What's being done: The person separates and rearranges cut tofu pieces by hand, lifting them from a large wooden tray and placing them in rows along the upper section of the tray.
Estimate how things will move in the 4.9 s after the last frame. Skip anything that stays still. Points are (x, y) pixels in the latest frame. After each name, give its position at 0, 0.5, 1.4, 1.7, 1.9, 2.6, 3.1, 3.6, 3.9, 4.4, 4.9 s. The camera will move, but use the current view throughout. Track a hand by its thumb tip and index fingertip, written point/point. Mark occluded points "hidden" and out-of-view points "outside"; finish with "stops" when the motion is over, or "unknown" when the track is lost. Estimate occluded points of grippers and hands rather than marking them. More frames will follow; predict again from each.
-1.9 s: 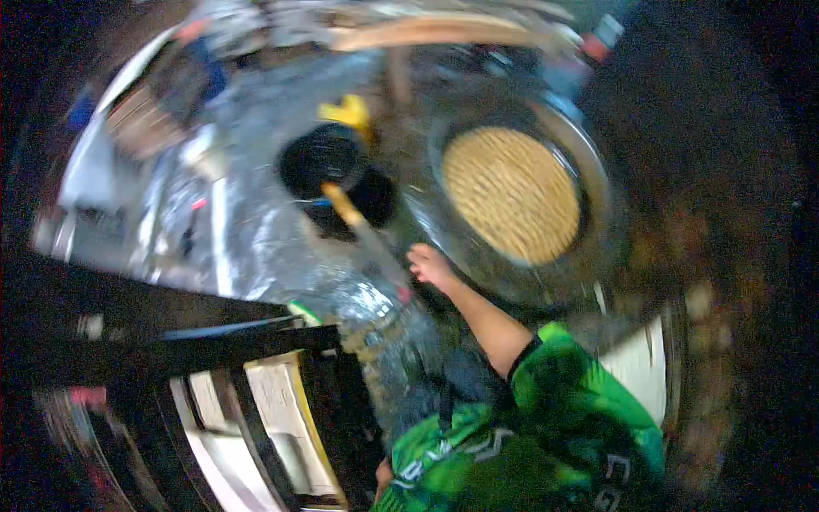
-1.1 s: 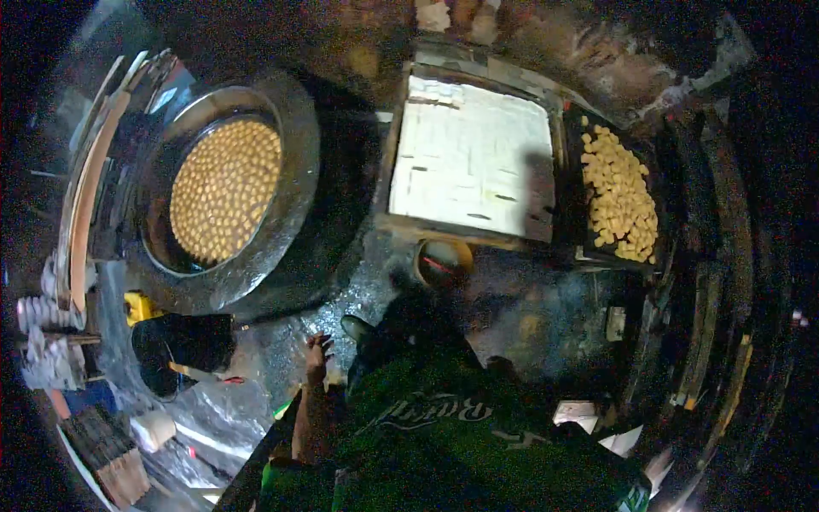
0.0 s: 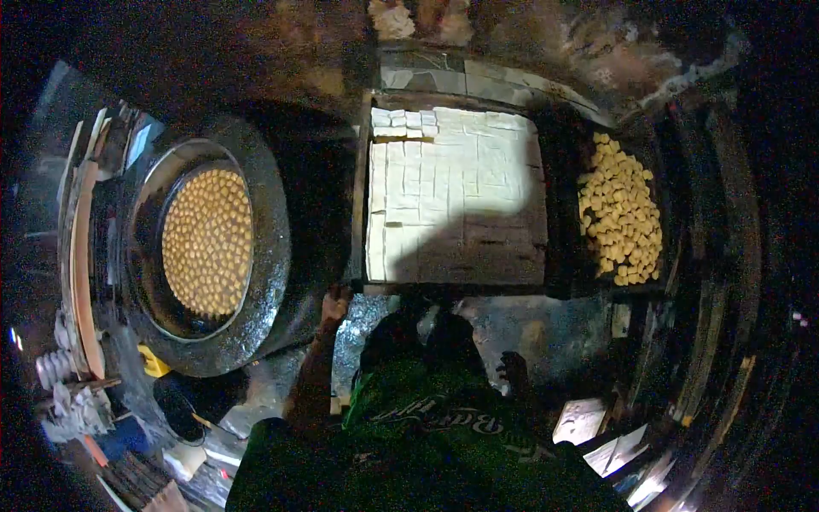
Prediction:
left hand: (347, 290)/(342, 288) (387, 206)/(386, 198) (384, 158)/(388, 151) (387, 155)/(386, 151) (386, 157)/(387, 152) (393, 160)/(391, 149) (397, 160)/(401, 146) (400, 163)/(409, 150) (398, 163)/(397, 150) (402, 171)/(398, 161) (383, 179)/(389, 158)
right hand: (503, 354)/(503, 349) (453, 202)/(448, 190) (429, 150)/(426, 141) (415, 157)/(417, 151) (409, 154)/(415, 152) (411, 161)/(416, 152) (409, 159)/(413, 151) (420, 166)/(416, 153) (416, 166)/(413, 152) (418, 173)/(413, 160) (429, 177)/(422, 156)

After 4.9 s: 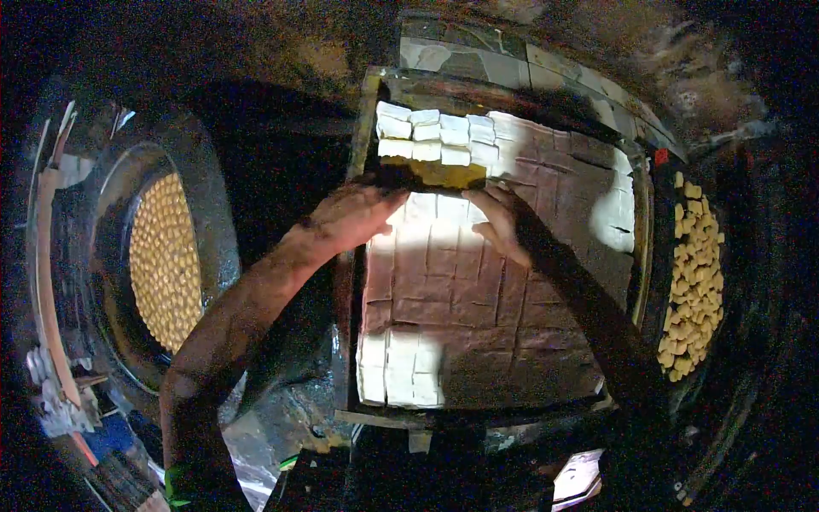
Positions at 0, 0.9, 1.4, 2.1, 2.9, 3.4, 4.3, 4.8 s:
bunch of white tofu pieces: (434, 211) (429, 213) (436, 212) (444, 218) (441, 241) (441, 248) (444, 253) (445, 259)
left hand: (392, 227)/(406, 189) (415, 226)/(404, 199) (417, 233)/(427, 199) (443, 233)/(426, 201) (440, 255)/(411, 214) (444, 267)/(418, 214) (441, 280)/(446, 232) (438, 282)/(445, 234)
right hand: (477, 230)/(468, 190) (440, 227)/(458, 208) (446, 238)/(447, 203) (442, 234)/(452, 199) (438, 263)/(448, 226) (440, 278)/(450, 234) (446, 286)/(452, 227) (448, 277)/(449, 238)

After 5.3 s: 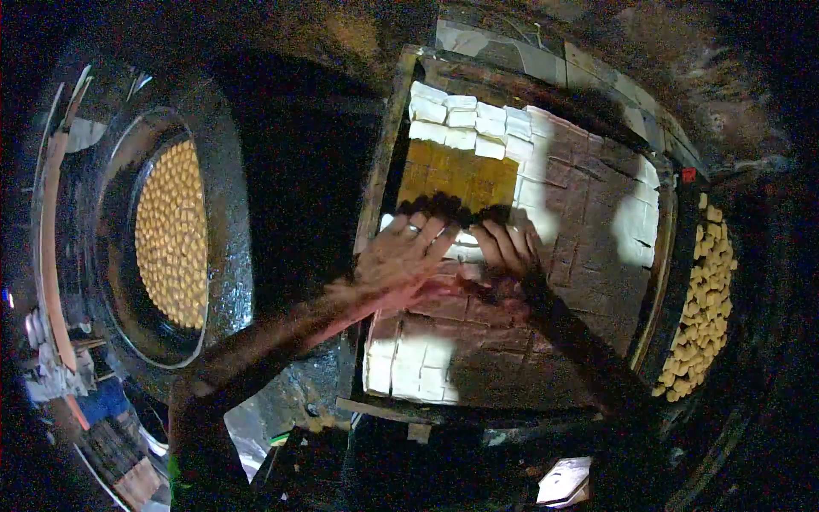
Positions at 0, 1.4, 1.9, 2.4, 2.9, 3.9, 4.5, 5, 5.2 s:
bunch of white tofu pieces: (457, 246) (447, 192) (448, 192) (449, 192) (451, 191) (461, 190) stops
bunch of white tofu pieces: hidden (445, 260) (445, 260) (445, 260) (445, 260) (448, 257) (452, 260) (453, 271) (449, 280)
left hand: (451, 289)/(450, 225) (408, 215)/(421, 162) (421, 205)/(427, 152) (415, 213)/(426, 156) (413, 222)/(426, 156) (421, 247)/(423, 234) (427, 253)/(431, 239) (426, 265)/(440, 248) (423, 271)/(437, 260)
right hand: (465, 274)/(478, 225) (467, 219)/(477, 160) (469, 212)/(478, 160) (464, 220)/(475, 157) (469, 222)/(480, 164) (473, 254)/(475, 231) (471, 262)/(470, 235) (471, 284)/(463, 253) (468, 286)/(462, 261)

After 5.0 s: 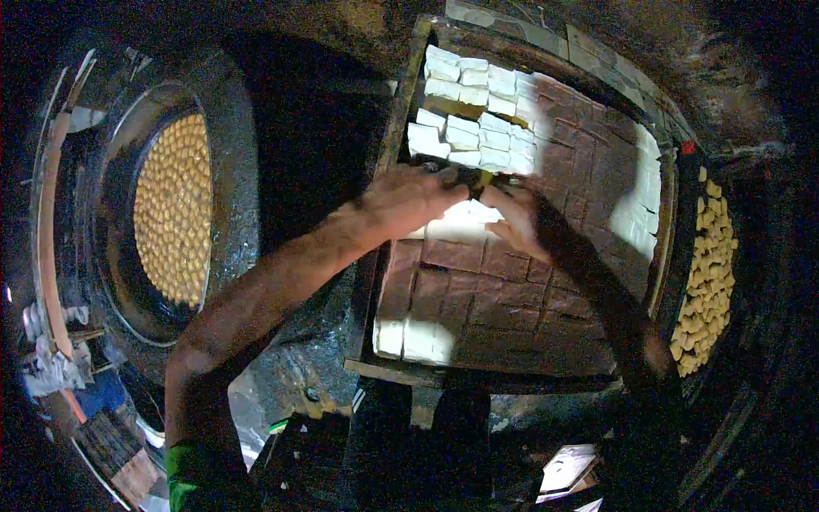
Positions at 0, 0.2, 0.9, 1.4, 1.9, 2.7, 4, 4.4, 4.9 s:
bunch of white tofu pieces: (468, 216) (465, 224) (463, 225) (462, 228) (464, 229) (473, 242) (460, 265) (458, 272) (470, 256)
left hand: (441, 210)/(455, 192) (438, 214)/(452, 203) (441, 218)/(444, 197) (438, 225)/(431, 207) (435, 239)/(445, 208) (469, 246)/(453, 220) (452, 295)/(444, 234) (454, 304)/(451, 253) (473, 276)/(459, 239)
right hand: (486, 232)/(478, 198) (483, 233)/(478, 204) (487, 238)/(477, 213) (483, 246)/(483, 220) (477, 248)/(477, 222) (475, 250)/(480, 210) (457, 285)/(462, 246) (464, 295)/(469, 251) (465, 288)/(468, 242)

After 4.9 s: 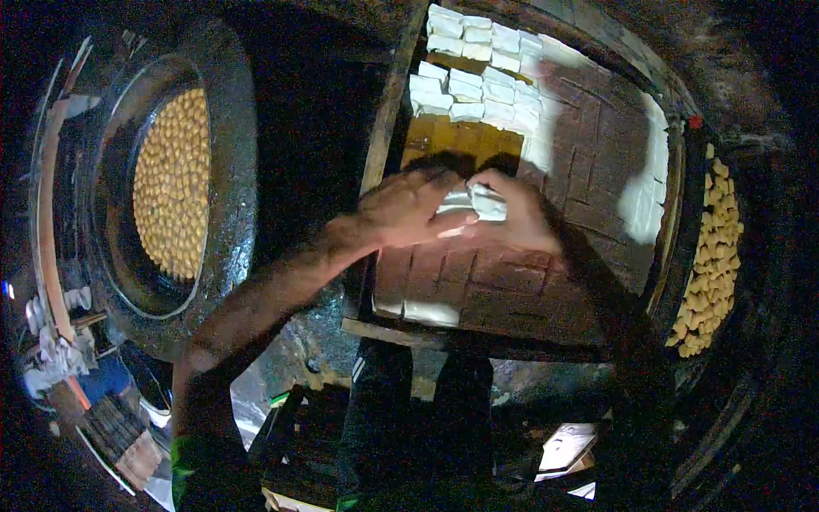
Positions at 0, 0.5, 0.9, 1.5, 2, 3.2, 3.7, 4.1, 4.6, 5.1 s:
bunch of white tofu pieces: (470, 205) (468, 240) (469, 206) (469, 163) (456, 154) (459, 160) stops
left hand: (472, 222)/(458, 186) (460, 251)/(454, 219) (463, 187)/(467, 132) (450, 183)/(461, 133) (416, 171)/(440, 119) (432, 227)/(437, 195) (428, 243)/(433, 228) (428, 257)/(433, 233) (430, 258)/(438, 230) (438, 267)/(451, 248)
right hand: (464, 237)/(467, 190) (468, 233)/(458, 232) (476, 192)/(484, 136) (469, 186)/(477, 132) (445, 179)/(456, 127) (486, 235)/(491, 207) (466, 247)/(470, 232) (469, 245)/(467, 235) (475, 241)/(467, 223) (485, 261)/(474, 244)

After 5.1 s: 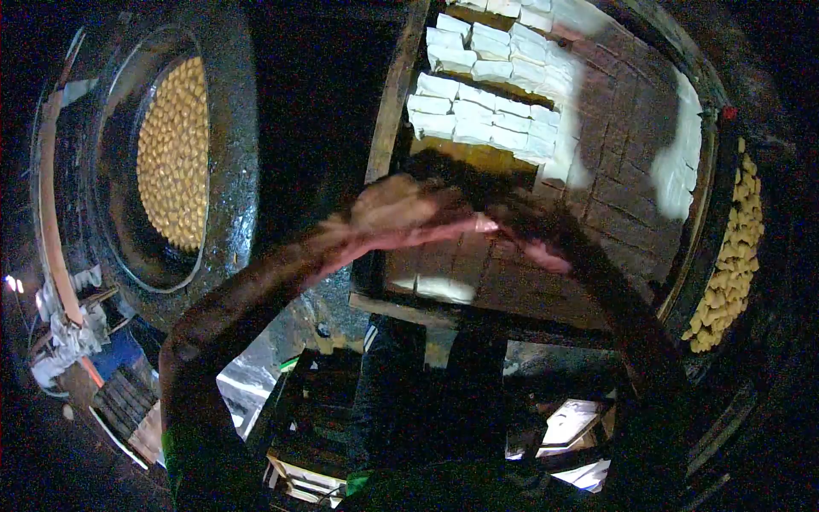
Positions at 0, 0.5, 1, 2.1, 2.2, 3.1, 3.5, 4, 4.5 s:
bunch of white tofu pieces: (479, 221) (481, 211) (481, 246) (461, 250) (463, 251) (468, 248) (454, 274) (454, 280) (456, 290)
left hand: (456, 237)/(471, 215) (463, 232)/(463, 206) (470, 255)/(484, 219) (428, 253)/(441, 225) (437, 255)/(441, 228) (468, 275)/(452, 233) (460, 291)/(449, 243) (459, 309)/(443, 249) (444, 320)/(446, 262)
right hand: (507, 231)/(496, 212) (503, 221)/(499, 208) (497, 258)/(499, 214) (483, 265)/(487, 229) (482, 265)/(486, 225) (486, 258)/(481, 231) (465, 279)/(459, 250) (462, 295)/(458, 260) (460, 305)/(458, 268)

